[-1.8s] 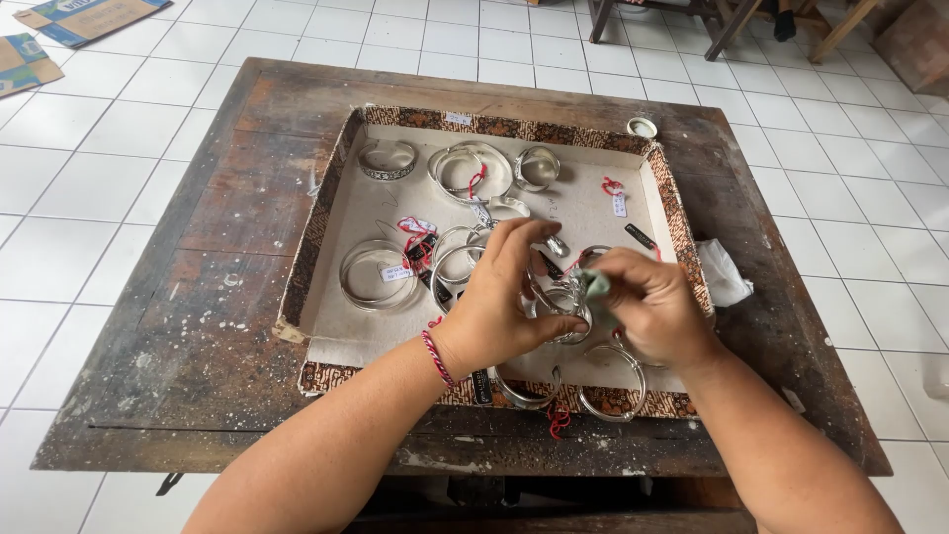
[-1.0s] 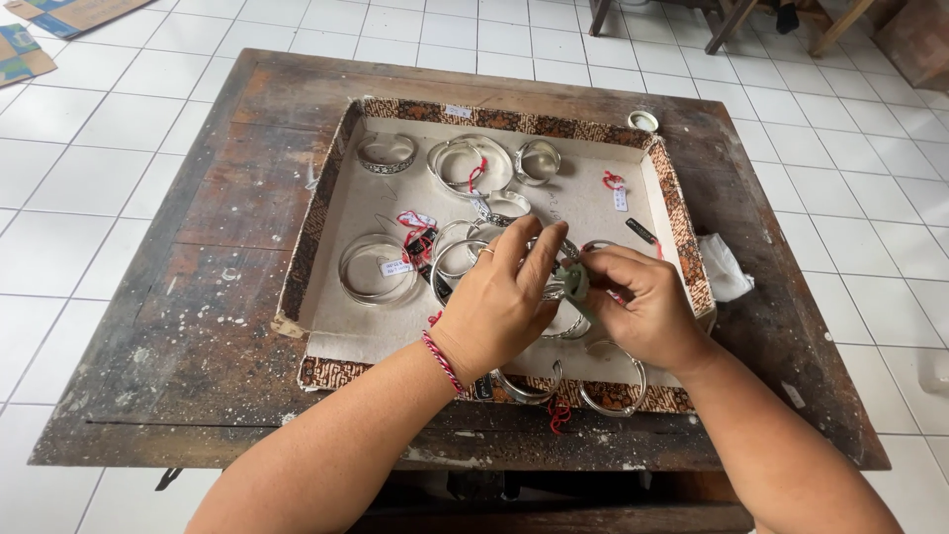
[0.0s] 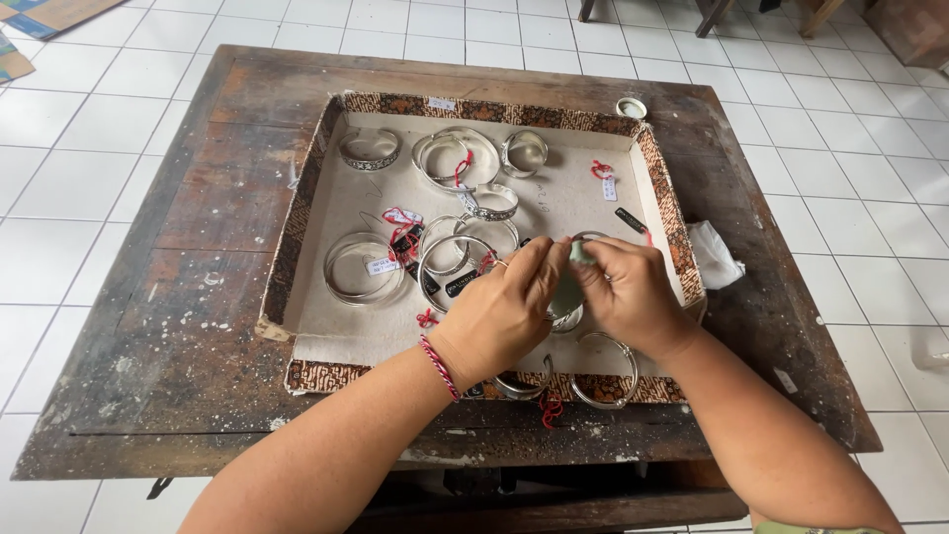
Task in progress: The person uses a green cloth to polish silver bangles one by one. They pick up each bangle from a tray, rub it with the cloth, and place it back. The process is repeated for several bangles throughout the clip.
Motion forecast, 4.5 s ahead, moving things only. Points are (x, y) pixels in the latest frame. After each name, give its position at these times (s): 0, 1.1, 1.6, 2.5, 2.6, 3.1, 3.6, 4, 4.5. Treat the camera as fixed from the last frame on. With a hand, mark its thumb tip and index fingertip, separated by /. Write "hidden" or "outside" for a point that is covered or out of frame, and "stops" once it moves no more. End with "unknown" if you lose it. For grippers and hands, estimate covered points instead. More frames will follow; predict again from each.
green polishing cloth: (571, 279) (593, 313) (566, 309) (615, 258) (617, 300) (561, 335) (562, 333) (551, 327) (589, 304)
engraved silver bangle: hidden (564, 309) (542, 328) (565, 325) (561, 320) (547, 337) (543, 331) (544, 327) (546, 321)
left hand: (532, 301)/(562, 241) (561, 288)/(590, 262) (542, 353)/(584, 321) (555, 357)/(590, 291) (547, 352)/(579, 289) (577, 340)/(574, 304) (560, 343)/(568, 315) (559, 352)/(561, 332) (553, 348)/(599, 313)
right hand: (567, 255)/(566, 268) (587, 320)/(569, 316) (567, 314)/(562, 289) (609, 250)/(606, 262) (622, 295)/(613, 293) (550, 319)/(562, 328) (544, 330)/(550, 328) (538, 348)/(556, 340) (600, 285)/(578, 273)

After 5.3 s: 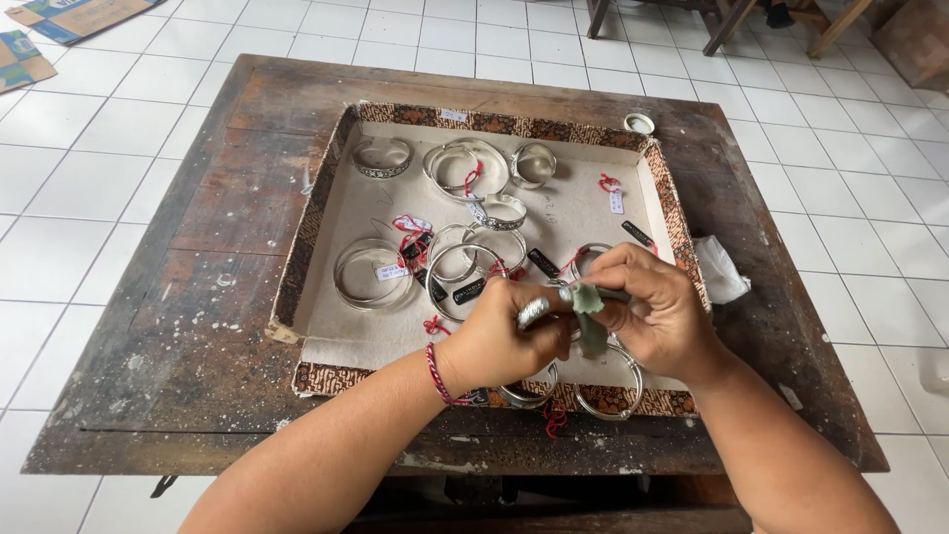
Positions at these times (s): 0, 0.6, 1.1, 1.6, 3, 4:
green polishing cloth: (589, 313) (601, 340) (598, 298) (593, 313) (581, 294) (589, 279)
engraved silver bangle: (549, 306) (557, 334) (568, 301) (573, 308) (568, 305) (576, 295)
left hand: (567, 322)/(578, 324) (563, 326)/(578, 320) (570, 303)/(562, 327) (572, 304)/(564, 326) (551, 274)/(560, 289) (570, 313)/(587, 310)
right hand: (587, 312)/(575, 295) (605, 335)/(586, 349) (609, 290)/(593, 309) (572, 321)/(563, 293) (599, 320)/(571, 291) (587, 293)/(590, 271)

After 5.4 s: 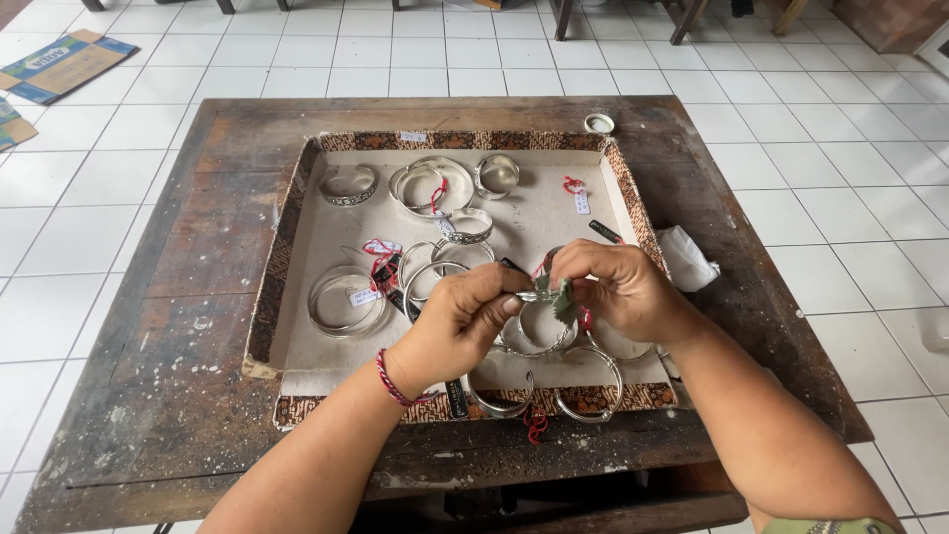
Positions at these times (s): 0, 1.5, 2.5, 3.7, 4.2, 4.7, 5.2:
green polishing cloth: (559, 297) (551, 291) (542, 296) (566, 314) (547, 293) (538, 318) (535, 331)
engraved silver bangle: (537, 300) (540, 299) (536, 315) (533, 315) (532, 312) (523, 322) (515, 332)
left hand: (518, 297)/(536, 297) (527, 298)/(534, 303) (527, 304)/(534, 323) (521, 305)/(534, 329) (521, 304)/(539, 313) (524, 293)/(508, 337) (518, 277)/(494, 336)
right hand: (563, 289)/(556, 303) (549, 298)/(551, 272) (558, 298)/(546, 321) (563, 328)/(559, 333) (552, 311)/(539, 318) (525, 329)/(517, 338) (531, 343)/(509, 343)

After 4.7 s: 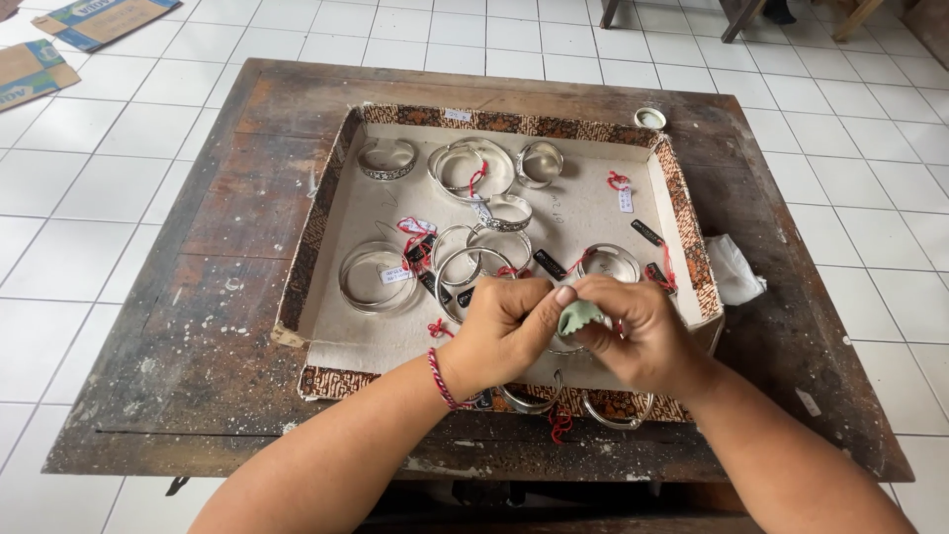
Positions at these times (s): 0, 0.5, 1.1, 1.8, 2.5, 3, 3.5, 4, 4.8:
green polishing cloth: (578, 316) (575, 329) (574, 320) (567, 320) (578, 320) (581, 314) (560, 300) (565, 304) (574, 295)
engraved silver bangle: (561, 318) (550, 327) (545, 324) (540, 317) (535, 309) (537, 308) (540, 312) (544, 314) (535, 295)
left hand: (565, 288)/(543, 331) (559, 271)/(528, 328) (544, 266)/(520, 326) (559, 279)/(536, 337) (527, 249)/(513, 301) (534, 247)/(510, 298) (541, 257)/(520, 315) (536, 256)/(518, 322) (519, 241)/(503, 294)

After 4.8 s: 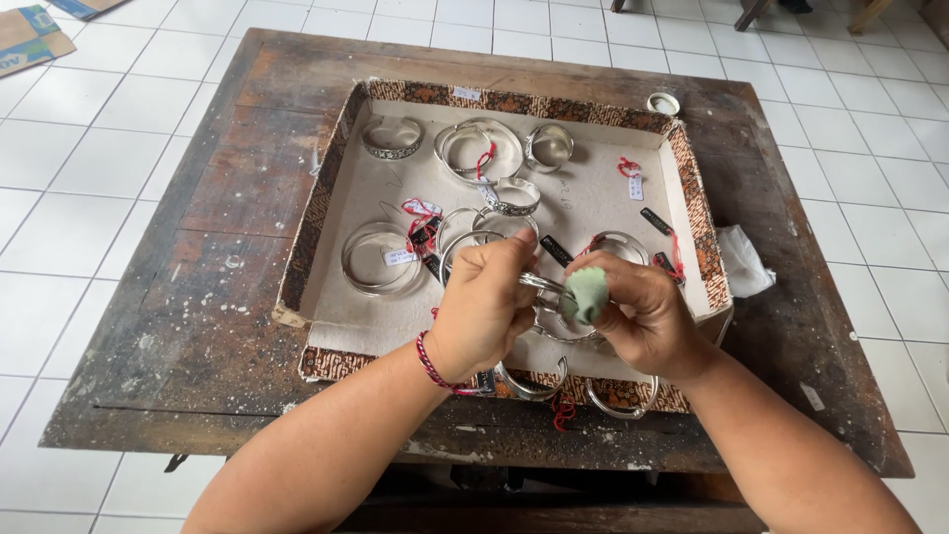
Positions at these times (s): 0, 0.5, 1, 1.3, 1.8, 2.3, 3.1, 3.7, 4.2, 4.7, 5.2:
engraved silver bangle: (547, 292) (545, 283) (564, 303) (577, 316) hidden hidden hidden hidden (561, 311) (570, 302) (553, 301)
left hand: (532, 235)/(514, 291) (528, 228)/(506, 286) (584, 278)/(563, 339) (570, 273)/(542, 339) (565, 276)/(540, 334) (571, 279)/(541, 335) (567, 273)/(539, 329) (568, 279)/(535, 333) (560, 267)/(531, 318) (548, 255)/(518, 313) (538, 259)/(517, 309)
right hand: (582, 312)/(566, 315) (585, 309)/(570, 314) (600, 323)/(597, 328) (597, 316)/(590, 324) (592, 312)/(583, 316) (584, 318)/(570, 323) (594, 321)/(576, 318) (585, 318)/(575, 324) (590, 311)/(573, 319) (609, 301)/(595, 286) (584, 315)/(565, 305)

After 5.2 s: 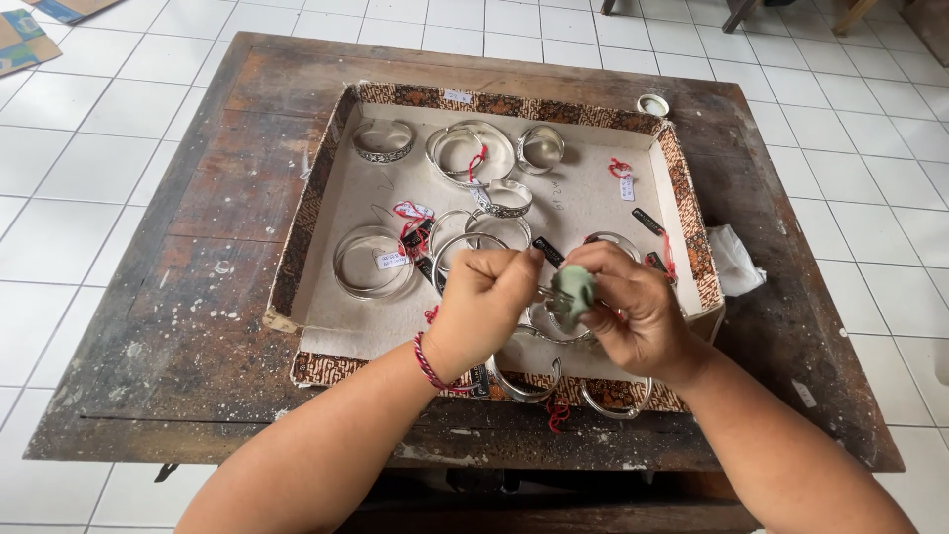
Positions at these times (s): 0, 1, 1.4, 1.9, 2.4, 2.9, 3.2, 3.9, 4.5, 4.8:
green polishing cloth: (572, 294) (576, 289) (586, 287) (577, 307) (571, 299) (584, 294) (589, 298) (612, 293) (586, 308) (583, 314)
engraved silver bangle: (546, 300) (558, 297) (564, 296) (563, 298) (561, 301) (559, 304) (564, 303) (573, 289) (569, 308) (567, 317)
left hand: (531, 258)/(510, 308) (558, 264)/(536, 315) (538, 252)/(519, 312) (567, 272)/(544, 328) (561, 270)/(527, 323) (555, 264)/(517, 327) (548, 254)/(519, 315) (554, 236)/(567, 280) (577, 274)/(543, 336) (568, 272)/(536, 331)
right hand: (577, 313)/(558, 303) (575, 311)/(560, 300) (581, 309)/(564, 294) (568, 325)/(556, 334) (568, 317)/(548, 326) (582, 318)/(566, 316) (576, 323)/(561, 308) (602, 317)/(581, 328) (591, 319)/(564, 322) (574, 334)/(561, 342)

